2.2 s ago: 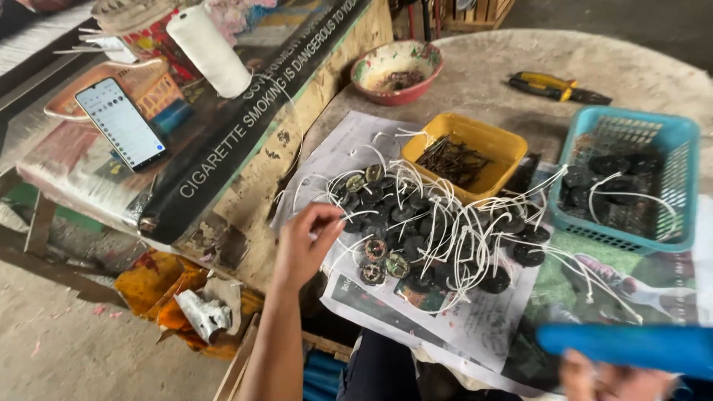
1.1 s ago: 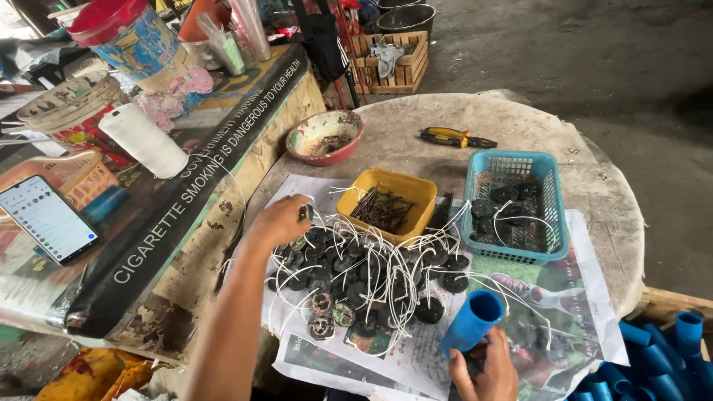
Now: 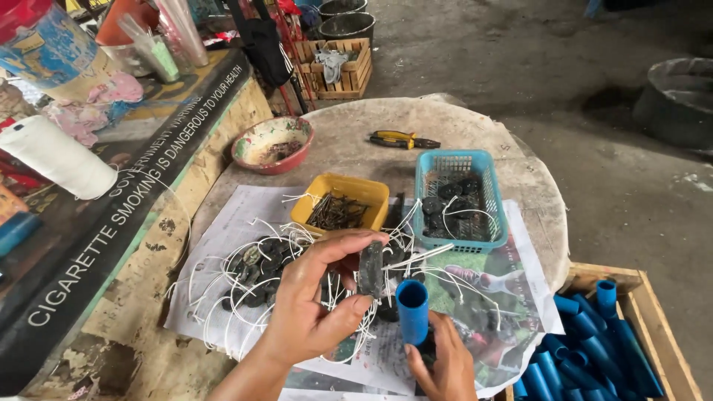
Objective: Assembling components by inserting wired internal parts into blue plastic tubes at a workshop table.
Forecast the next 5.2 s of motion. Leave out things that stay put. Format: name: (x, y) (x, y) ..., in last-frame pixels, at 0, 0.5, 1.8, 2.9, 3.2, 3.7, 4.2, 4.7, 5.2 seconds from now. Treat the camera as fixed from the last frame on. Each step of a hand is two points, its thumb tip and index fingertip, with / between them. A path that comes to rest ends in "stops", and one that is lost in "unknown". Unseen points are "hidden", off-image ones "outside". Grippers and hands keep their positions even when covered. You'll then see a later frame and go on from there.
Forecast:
black disc with white string: (372, 268) (369, 321) (312, 345) (343, 274) (369, 270) (363, 263) (333, 304) (293, 344) (334, 276)
left hand: (367, 295)/(371, 245) (364, 350)/(368, 295) (291, 355)/(318, 325) (322, 289)/(348, 251) (346, 284)/(370, 246) (340, 278)/(366, 239) (315, 321)/(337, 285) (285, 361)/(303, 323) (335, 301)/(333, 259)

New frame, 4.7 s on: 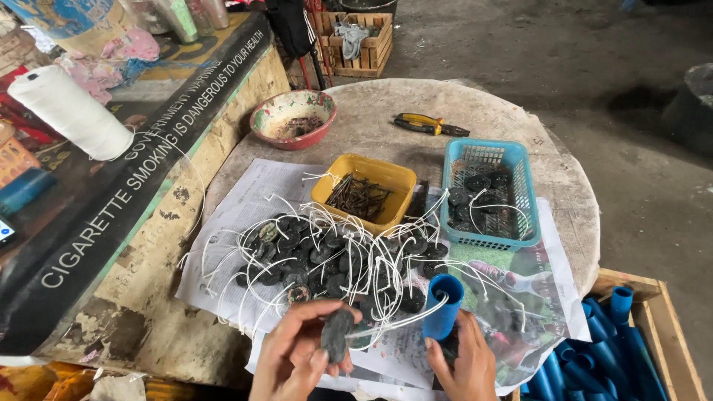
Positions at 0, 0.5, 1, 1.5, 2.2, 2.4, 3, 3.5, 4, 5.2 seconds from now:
blue plastic tube: (441, 307) (437, 308) (436, 310) (450, 320) (445, 348) (441, 340) (438, 338) (438, 341) (482, 304) (500, 302)
black disc with white string: (336, 335) (376, 265) (437, 290) (447, 286) (480, 282) (467, 281) (457, 294) (463, 297) (554, 268) (546, 302)
left hand: (326, 352)/(339, 311) (375, 291)/(375, 246) (430, 312)/(431, 278) (455, 311)/(462, 257) (485, 307)/(477, 255) (474, 305)/(469, 254) (452, 306)/(450, 278) (458, 318)/(473, 271) (430, 314)/(433, 256) (443, 307)/(434, 303)
right hand: (429, 338)/(443, 315) (427, 338)/(443, 315) (431, 338)/(446, 309) (448, 347)/(461, 297) (489, 296)/(508, 313) (475, 299)/(484, 305) (457, 319)/(462, 285) (457, 326)/(482, 280) (539, 293)/(551, 271) (544, 306)/(534, 299)

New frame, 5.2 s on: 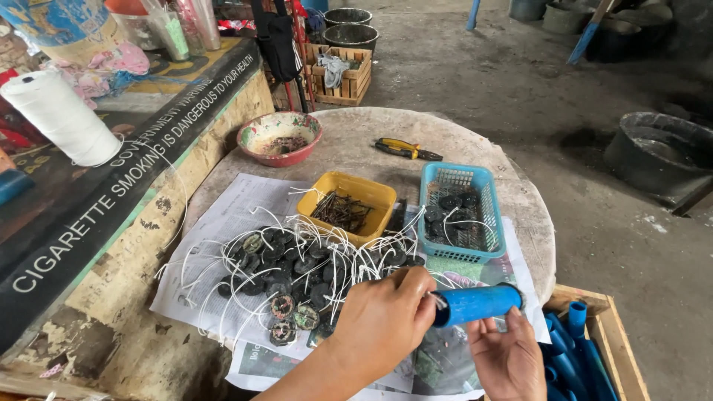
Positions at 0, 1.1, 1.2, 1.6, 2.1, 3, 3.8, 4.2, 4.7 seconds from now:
blue plastic tube: (476, 304) (431, 326) (433, 325) (429, 338) stops
black disc with white string: (516, 296) (415, 353) (416, 350) (417, 362) (423, 365) stops
left hand: (430, 297)/(422, 293) (435, 288)/(418, 290) (436, 285)/(417, 288) (447, 288)/(429, 301) (425, 298)/(425, 288) (415, 309)/(416, 311) (421, 303)/(418, 301) (422, 299)/(422, 295) (421, 305)/(422, 300)
right hand: (514, 305)/(506, 300) (432, 328)/(459, 285) (437, 329)/(457, 293) (440, 318)/(444, 304) (442, 315)/(441, 313) (443, 315)/(438, 312) (438, 319)/(441, 306) (436, 318)/(441, 305) (445, 306)/(437, 307)

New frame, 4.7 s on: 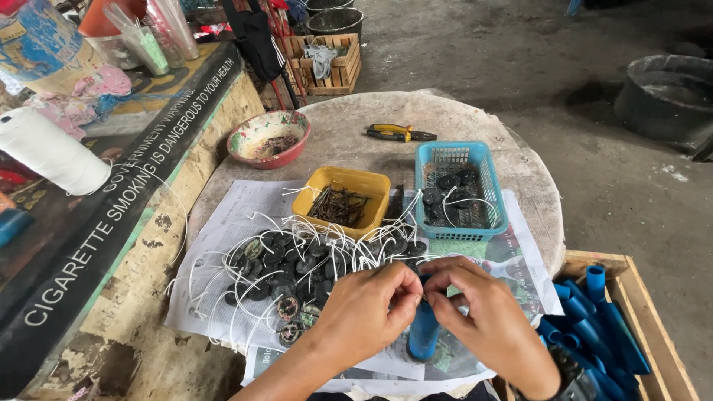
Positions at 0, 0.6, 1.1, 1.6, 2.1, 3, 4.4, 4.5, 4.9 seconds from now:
left hand: (411, 297)/(412, 292) (412, 288)/(416, 275) (421, 285)/(418, 287) (420, 281)/(419, 284) (422, 279)/(418, 277) (338, 177)/(341, 186) (379, 282)/(380, 286) (407, 334)/(402, 330) (413, 337)/(405, 333)
right hand: (435, 296)/(427, 297) (439, 295)/(436, 300) (432, 290)/(428, 297) (433, 294)/(435, 298) (426, 293)/(425, 295) (436, 323)/(434, 339) (454, 303)/(448, 302) (451, 302)/(446, 305) (455, 302)/(450, 308)

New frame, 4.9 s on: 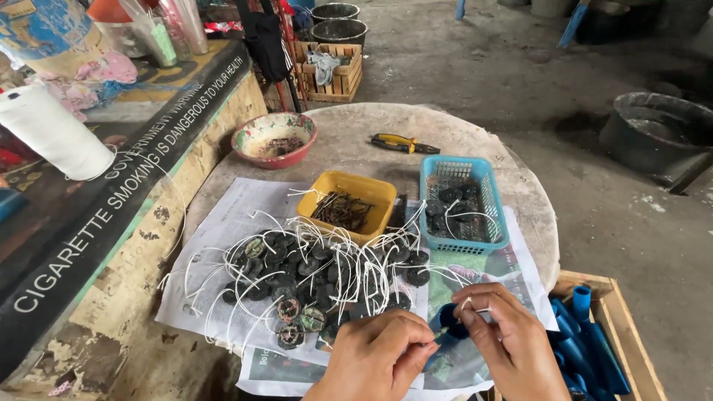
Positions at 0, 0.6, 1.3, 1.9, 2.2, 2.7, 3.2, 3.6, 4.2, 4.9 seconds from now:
blue plastic tube: (446, 332) (447, 330) (448, 329) (448, 331) (437, 331) (433, 332) (438, 334) (438, 343) (434, 353) (451, 356)
greenish metal nail: (439, 333) (440, 335) (441, 334) (440, 331) (431, 322) (426, 326) (430, 324) (434, 328) (431, 335) (427, 343)
left hand: (431, 343)/(424, 338) (431, 341)/(425, 339) (436, 340)/(425, 335) (434, 335)/(420, 337) (410, 327)/(402, 334) (402, 323)/(412, 359) (410, 327)/(420, 364) (413, 329)/(403, 368) (424, 328)/(403, 355) (412, 348)/(413, 339)
right hand: (466, 312)/(460, 317) (465, 314)/(458, 318) (466, 313)/(459, 317) (467, 315)/(461, 320) (450, 342)/(448, 313) (441, 339)/(436, 301) (441, 350)/(443, 305) (463, 319)/(457, 314) (443, 322)/(445, 322) (453, 372)/(449, 330)

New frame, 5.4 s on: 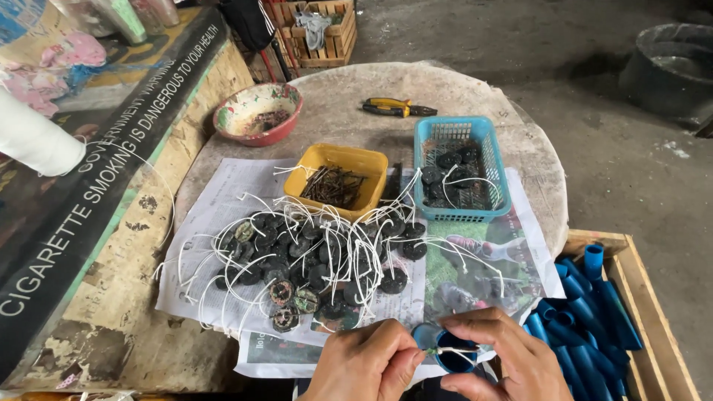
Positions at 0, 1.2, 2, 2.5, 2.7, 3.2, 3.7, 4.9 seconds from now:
blue plastic tube: (448, 348) (436, 359) (460, 316) (462, 329) (409, 307) (428, 323) (414, 330) hidden
black disc with white string: (422, 335) (415, 331) (418, 328) (439, 313) (460, 320) (449, 318) (443, 330) (419, 312)
left hand: (417, 348)/(402, 357) (416, 364)/(406, 366) (417, 362)/(408, 299) (450, 348)/(425, 289) (436, 345)/(435, 309) (422, 336)/(419, 303) (420, 347)/(415, 305) (386, 311)/(383, 305)
right hand: (444, 377)/(447, 327) (429, 389)/(434, 335) (505, 298)/(479, 294) (440, 354)/(459, 303) (438, 351)/(455, 292) (455, 341)/(442, 281) (426, 362)/(431, 296) (403, 335)/(402, 288)

